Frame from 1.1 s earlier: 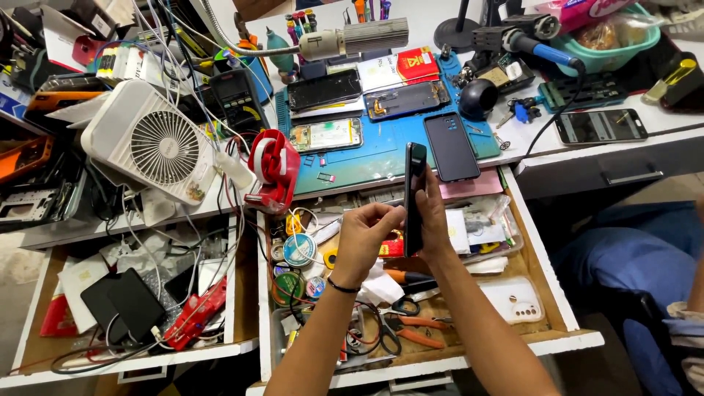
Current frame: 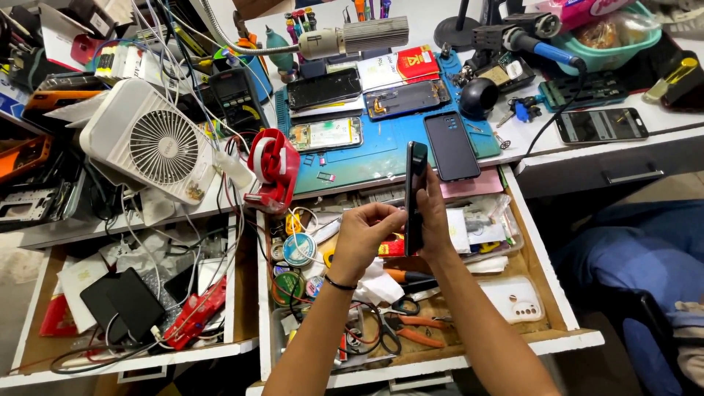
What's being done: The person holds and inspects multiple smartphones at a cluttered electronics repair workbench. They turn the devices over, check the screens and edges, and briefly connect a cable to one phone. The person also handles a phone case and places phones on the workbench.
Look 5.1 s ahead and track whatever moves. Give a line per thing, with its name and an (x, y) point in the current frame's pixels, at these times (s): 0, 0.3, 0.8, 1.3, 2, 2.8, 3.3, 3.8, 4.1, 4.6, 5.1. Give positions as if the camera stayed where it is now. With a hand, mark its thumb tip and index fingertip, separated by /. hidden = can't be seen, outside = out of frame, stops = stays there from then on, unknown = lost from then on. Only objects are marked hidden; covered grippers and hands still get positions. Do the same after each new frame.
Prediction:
black smartphone: (416, 198) (416, 198) (416, 198) (415, 198) (417, 196) (420, 194) (419, 197) (403, 212) (375, 226) (399, 221) (413, 215)
left hand: (407, 215)/(402, 215) (405, 214)/(402, 215) (406, 217)/(403, 216) (409, 214)/(403, 215) (429, 253)/(411, 209) (456, 283)/(428, 230) (452, 270)/(409, 216) (381, 201)/(349, 162) (353, 200)/(344, 176) (404, 254)/(388, 227) (408, 271)/(403, 245)
right hand: (421, 189)/(422, 160) (421, 189)/(421, 161) (421, 188)/(422, 160) (421, 188)/(423, 159) (422, 187)/(421, 159) (425, 192)/(415, 167) (426, 193)/(416, 168) (414, 204)/(405, 172) (399, 207)/(381, 186) (414, 194)/(416, 164) (427, 190)/(421, 165)

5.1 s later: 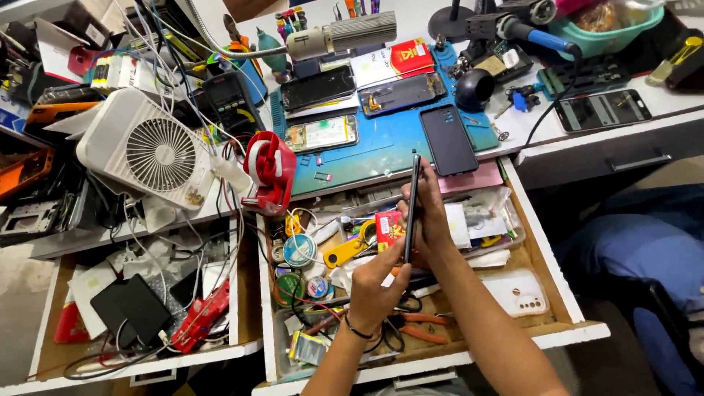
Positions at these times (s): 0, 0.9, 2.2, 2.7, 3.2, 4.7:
black smartphone: (411, 210) (400, 222) (386, 247) (365, 197) (414, 192) (415, 200)
left hand: (408, 266)/(402, 241) (390, 228)/(386, 199) (361, 222)/(378, 204) (320, 190)/(328, 164) (403, 251)/(411, 238) (392, 253)/(397, 241)
right hand: (424, 184)/(419, 159) (394, 203)/(412, 162) (366, 255)/(379, 177) (418, 176)/(395, 169) (422, 181)/(427, 160) (422, 184)/(430, 162)

